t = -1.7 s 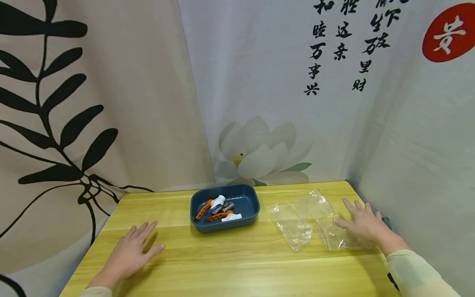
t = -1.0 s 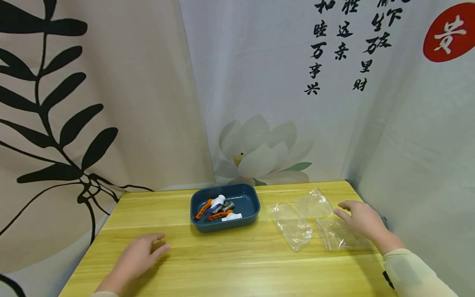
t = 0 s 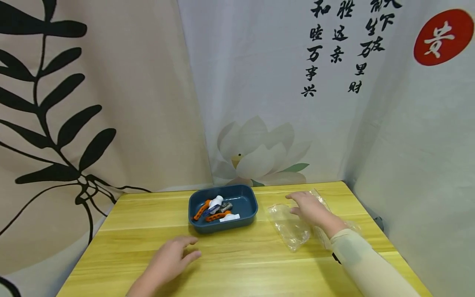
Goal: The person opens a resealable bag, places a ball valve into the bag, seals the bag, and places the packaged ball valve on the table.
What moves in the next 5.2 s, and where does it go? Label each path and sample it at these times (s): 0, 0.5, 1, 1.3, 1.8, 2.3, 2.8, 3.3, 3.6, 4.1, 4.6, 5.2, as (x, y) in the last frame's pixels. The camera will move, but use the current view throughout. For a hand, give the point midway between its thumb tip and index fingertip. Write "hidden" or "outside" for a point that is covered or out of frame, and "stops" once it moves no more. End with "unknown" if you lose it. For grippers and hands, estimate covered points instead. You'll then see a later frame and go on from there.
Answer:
clear resealable plastic bag: (289, 227) (289, 227) (294, 233) (286, 240) (264, 233) (252, 239) (243, 249) (240, 246) (240, 241) (245, 249) stops
left hand: (196, 247) (207, 258) (216, 264) (219, 264) (221, 264) (234, 250) (234, 255) (232, 253) (235, 261) (229, 272) (230, 269) (228, 268)
right hand: (283, 203) (271, 205) (271, 216) (265, 221) (265, 223) (253, 243) (245, 256) (248, 262) (246, 254) (261, 259) (262, 257) (255, 254)

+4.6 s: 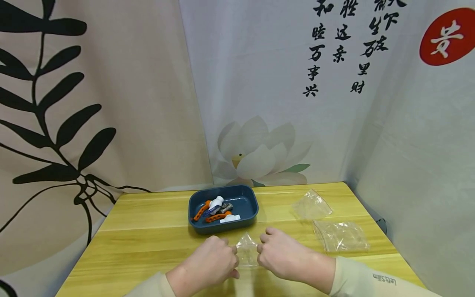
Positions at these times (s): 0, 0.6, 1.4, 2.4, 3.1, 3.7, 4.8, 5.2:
clear resealable plastic bag: (247, 252) (244, 250) (245, 254) (263, 240) (275, 232) (286, 236) (292, 238) (293, 235)
left hand: (230, 271) (228, 270) (227, 262) (212, 252) (200, 226) (196, 213) (209, 211) (203, 212)
right hand: (262, 260) (255, 256) (258, 253) (270, 242) (282, 228) (295, 229) (302, 232) (302, 230)

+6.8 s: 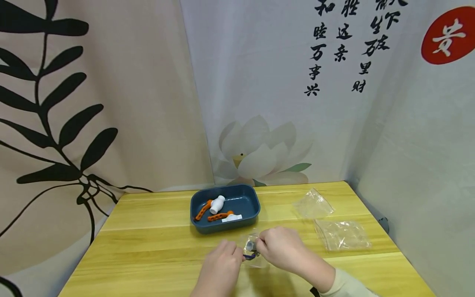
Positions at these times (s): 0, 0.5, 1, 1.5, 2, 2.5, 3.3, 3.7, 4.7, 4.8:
clear resealable plastic bag: (255, 250) (247, 243) (251, 258) (253, 253) (254, 265) (249, 262) (245, 256) stops
metal ball valve with blue handle: (252, 251) (245, 243) (250, 263) (250, 253) (255, 278) (250, 276) (247, 264) stops
left hand: (236, 254) (240, 252) (243, 257) (238, 251) (240, 251) (237, 245) (225, 239) (225, 239) (227, 242) (227, 242)
right hand: (259, 245) (252, 247) (254, 245) (267, 251) (268, 247) (261, 247) (260, 243) (260, 243) (261, 246) (262, 248)

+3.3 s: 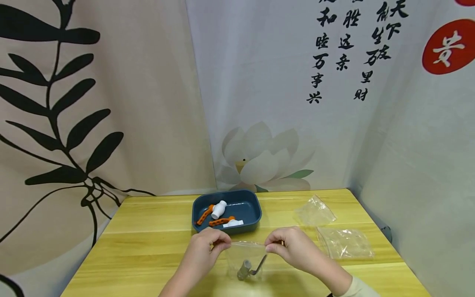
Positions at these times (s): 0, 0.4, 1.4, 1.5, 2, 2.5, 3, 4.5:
left hand: (226, 243) (226, 243) (228, 246) (228, 246) (229, 244) (232, 246) (230, 249) (238, 253)

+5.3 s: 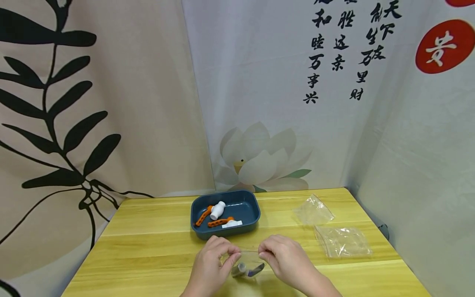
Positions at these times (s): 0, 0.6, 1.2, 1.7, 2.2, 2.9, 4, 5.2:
metal ball valve with blue handle: (245, 270) (245, 270) (246, 270) (246, 271) (247, 270) (248, 274) (251, 278) (265, 273)

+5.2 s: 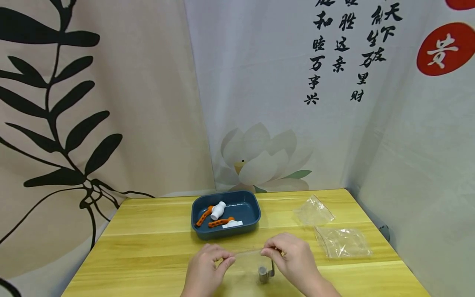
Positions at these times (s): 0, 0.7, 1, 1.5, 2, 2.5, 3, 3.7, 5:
clear resealable plastic bag: (252, 268) (249, 275) (246, 274) (244, 270) (241, 268) (244, 264) (263, 243) (278, 219) (274, 197)
metal ball valve with blue handle: (266, 273) (259, 275) (255, 274) (256, 269) (256, 267) (263, 267) (281, 257) (289, 238) (278, 206)
left hand: (231, 257) (241, 261) (240, 258) (235, 258) (229, 256) (223, 254) (221, 265) (224, 268) (225, 272)
right hand: (258, 251) (241, 260) (241, 262) (252, 273) (251, 271) (259, 270) (275, 257) (288, 235) (277, 204)

